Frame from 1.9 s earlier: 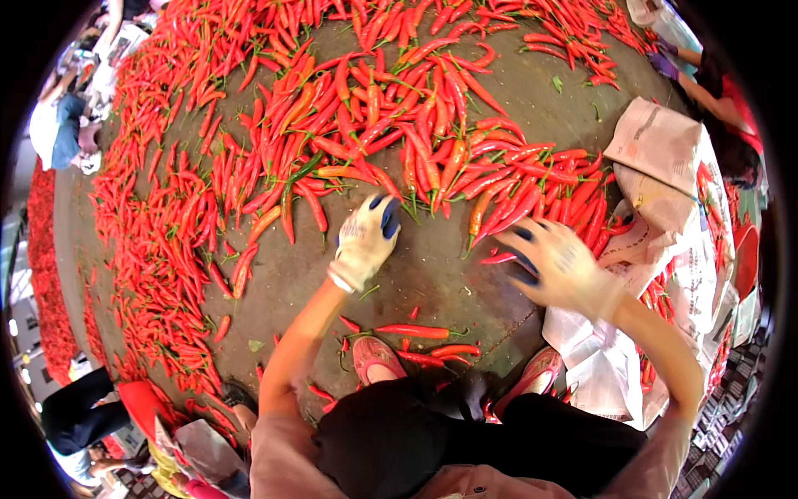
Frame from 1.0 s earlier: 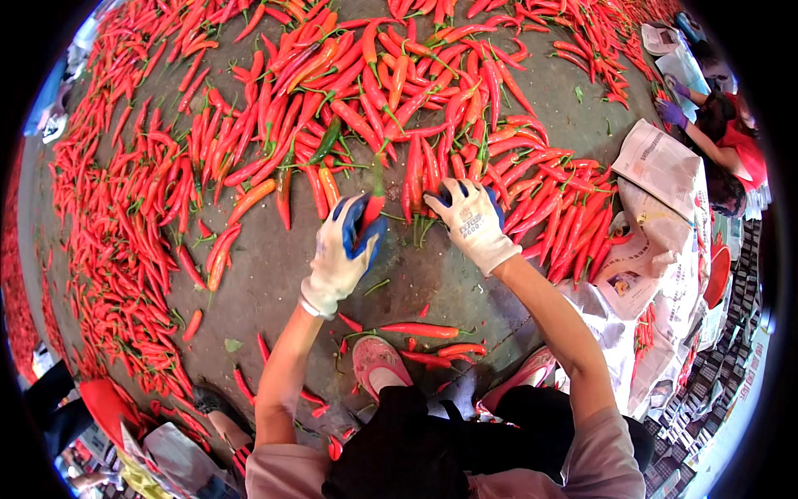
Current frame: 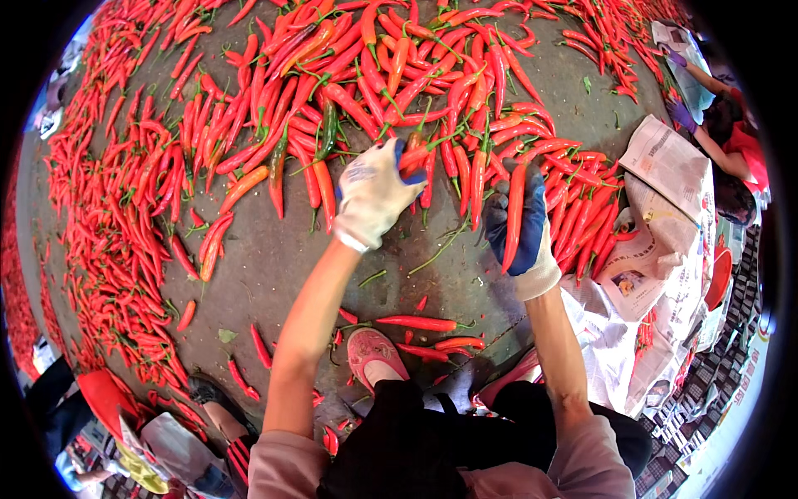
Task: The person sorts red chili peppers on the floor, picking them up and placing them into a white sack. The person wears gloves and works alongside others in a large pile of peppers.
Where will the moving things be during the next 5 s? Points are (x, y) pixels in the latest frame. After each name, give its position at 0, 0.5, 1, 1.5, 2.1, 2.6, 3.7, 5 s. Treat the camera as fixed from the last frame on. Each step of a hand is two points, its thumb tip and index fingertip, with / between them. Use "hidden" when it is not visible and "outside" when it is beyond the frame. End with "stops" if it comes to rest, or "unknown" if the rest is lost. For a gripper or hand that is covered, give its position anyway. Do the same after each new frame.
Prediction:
bunch of red chili peppers: (413, 157) (368, 216) (324, 272) (263, 257) (333, 269) (348, 216) (289, 279) (392, 252)
handful of red chili peppers: (515, 212) (438, 183) (428, 220) (389, 201) (408, 237) (446, 159) (375, 252) (426, 247)
left hand: (417, 181)/(393, 155) (374, 234)/(353, 214) (316, 270)/(327, 246) (265, 249)/(264, 223) (347, 271)/(337, 252) (354, 230)/(320, 199) (295, 275)/(293, 259) (391, 259)/(391, 240)
right hand: (526, 177)/(502, 172) (432, 203)/(453, 179) (439, 231)/(423, 204) (392, 223)/(387, 188) (392, 239)/(397, 226) (425, 181)/(438, 155) (387, 269)/(375, 231) (403, 242)/(406, 235)

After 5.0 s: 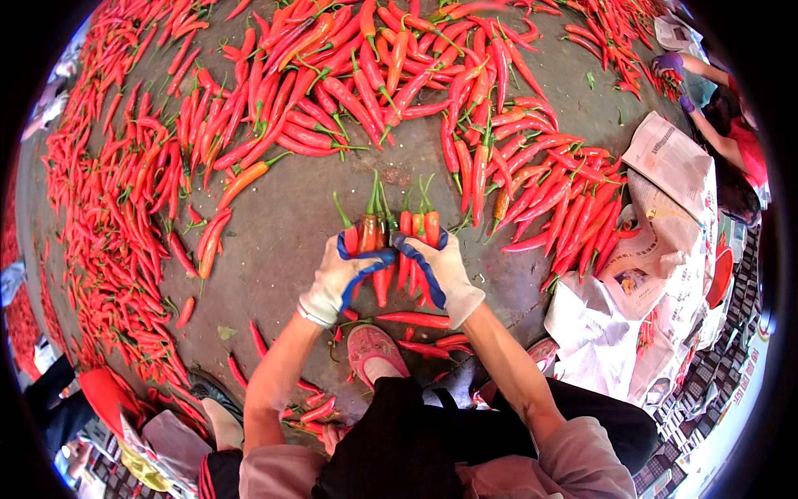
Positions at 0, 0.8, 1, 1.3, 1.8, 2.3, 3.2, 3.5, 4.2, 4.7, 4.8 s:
bunch of red chili peppers: (389, 249) (436, 245) (432, 247) (498, 274) (676, 323) (639, 342) (662, 346) hidden hidden hidden hidden
handful of red chili peppers: (424, 243) (470, 239) (460, 233) (512, 244) (685, 319) hidden hidden hidden hidden hidden hidden
left hand: (388, 257)/(388, 237) (442, 249)/(445, 234) (430, 260)/(435, 240) (468, 254)/(481, 248) (656, 325)/(657, 303) (643, 345)/(636, 353) (567, 340)/(563, 309) (439, 208)/(433, 190) (384, 225)/(404, 207) (352, 108)/(343, 112) (358, 106)/(337, 110)
right hand: (400, 239)/(403, 231) (458, 234)/(455, 218) (449, 229)/(441, 218) (509, 238)/(503, 229) (687, 329)/(677, 308) (648, 327)/(652, 313) (664, 341)/(676, 324) (549, 293)/(544, 254) (459, 253)/(481, 225) (405, 101)/(413, 113) (396, 101)/(403, 117)

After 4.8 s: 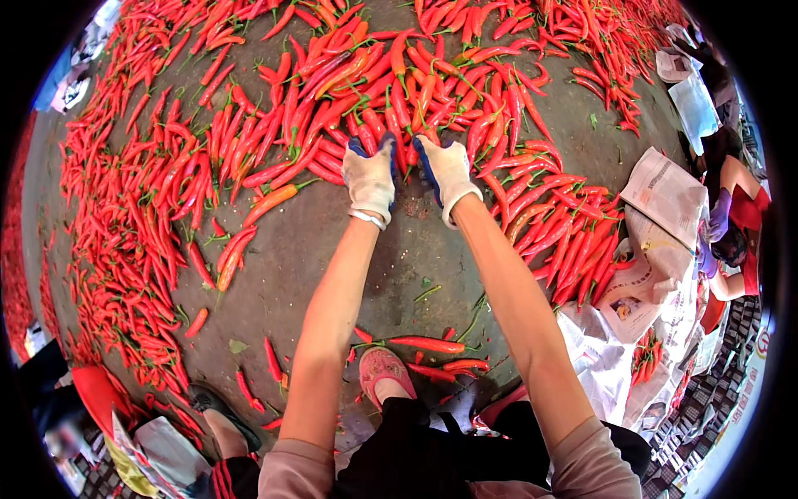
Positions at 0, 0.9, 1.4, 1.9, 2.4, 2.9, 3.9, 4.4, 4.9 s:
bunch of red chili peppers: (370, 132) (342, 260) (395, 203) (367, 241) (445, 238) (433, 286) (331, 248) (343, 232) (329, 249)
handful of red chili peppers: hidden hidden (565, 232) (428, 183) (527, 173) (450, 170) (466, 173) (358, 183) (397, 195)
left hand: (386, 139)/(365, 140) (354, 251)/(353, 241) (409, 218)/(389, 196) (380, 258)/(365, 241) (429, 252)/(437, 224) (421, 288)/(440, 259) (326, 231)/(329, 216) (340, 211)/(350, 205) (329, 242)/(326, 236)
right hand: (421, 137)/(426, 152) (374, 243)/(396, 221) (548, 235)/(564, 227) (454, 201)/(435, 172) (540, 164)/(523, 150) (440, 188)/(456, 157) (443, 187)/(474, 158) (349, 206)/(361, 173) (377, 223)/(389, 181)

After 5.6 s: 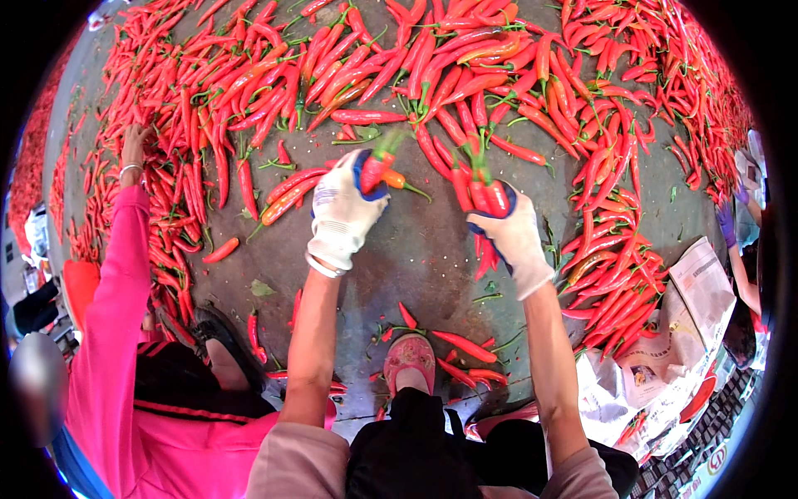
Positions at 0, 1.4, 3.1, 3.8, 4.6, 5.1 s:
bunch of red chili peppers: (375, 168) (417, 278) (608, 319) (634, 414) (631, 414) hidden
handful of red chili peppers: (489, 206) (441, 265) (620, 293) hidden hidden hidden
left hand: (378, 191)/(363, 155) (414, 281)/(414, 270) (616, 315)/(620, 287) (641, 406)/(636, 409) (608, 461)/(605, 448) (485, 331)/(486, 307)
right hand: (463, 219)/(479, 190) (428, 286)/(440, 263) (614, 308)/(608, 292) (642, 410)/(652, 391) (628, 398)/(649, 391) (642, 395)/(658, 380)

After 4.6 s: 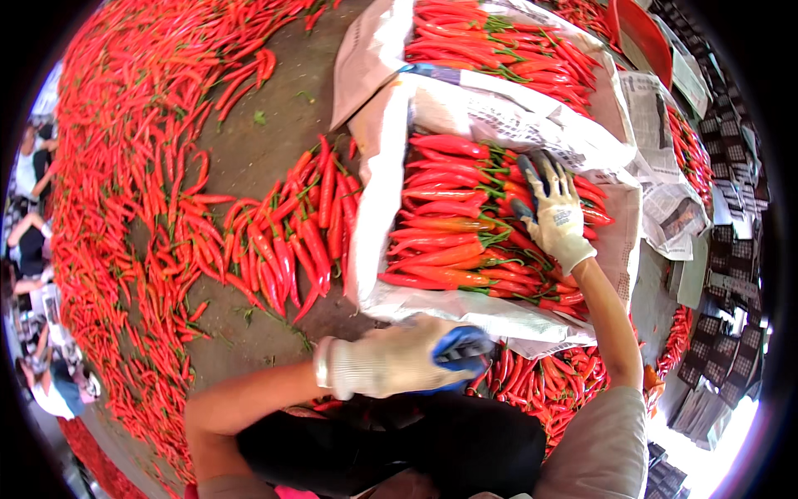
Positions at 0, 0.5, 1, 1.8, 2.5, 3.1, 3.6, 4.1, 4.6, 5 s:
bunch of red and orange chili peppers: hidden hidden hidden hidden hidden hidden (240, 348) (226, 356) (260, 365) (214, 358)
left hand: (470, 371)/(470, 349) (294, 377)/(286, 364) (190, 342)/(180, 340) (215, 343)/(206, 344) (229, 363)/(217, 353) (233, 350)/(221, 337) (241, 357)/(228, 345) (230, 365)/(216, 354) (263, 376)/(249, 359) (222, 361)/(215, 354)
right hand: (521, 207)/(527, 164) (331, 310)/(301, 291) (203, 315)/(186, 300) (224, 323)/(209, 329) (252, 372)/(244, 353) (260, 334)/(262, 326) (294, 352)/(283, 322) (302, 354)/(299, 325) (274, 334)/(280, 303) (234, 317)/(237, 296)

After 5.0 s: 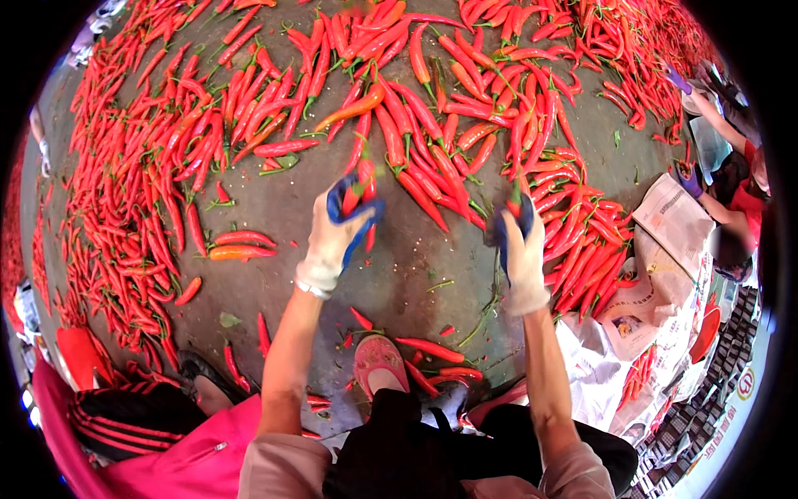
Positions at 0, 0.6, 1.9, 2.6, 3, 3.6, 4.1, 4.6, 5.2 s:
bunch of red and orange chili peppers: (362, 190) (388, 226) (319, 230) (344, 243) (396, 246) (421, 282) (367, 304) (357, 280) (426, 227)
small bunch of red chili peppers: (514, 203) (483, 179) (568, 192) (550, 247) (503, 233) (512, 274) (470, 288) (443, 275) (447, 264)
left hand: (374, 208)/(366, 188) (403, 246)/(403, 222) (313, 227)/(330, 211) (346, 239)/(357, 214) (407, 259)/(398, 226) (411, 288)/(430, 255) (387, 308)/(386, 293) (373, 279)/(366, 262) (435, 238)/(426, 203)
right hand: (498, 214)/(501, 196) (459, 189)/(469, 187) (566, 215)/(560, 215) (530, 247)/(544, 236) (486, 226)/(481, 234) (531, 256)/(523, 238) (450, 300)/(468, 268) (437, 288)/(449, 249) (451, 289)/(467, 252)

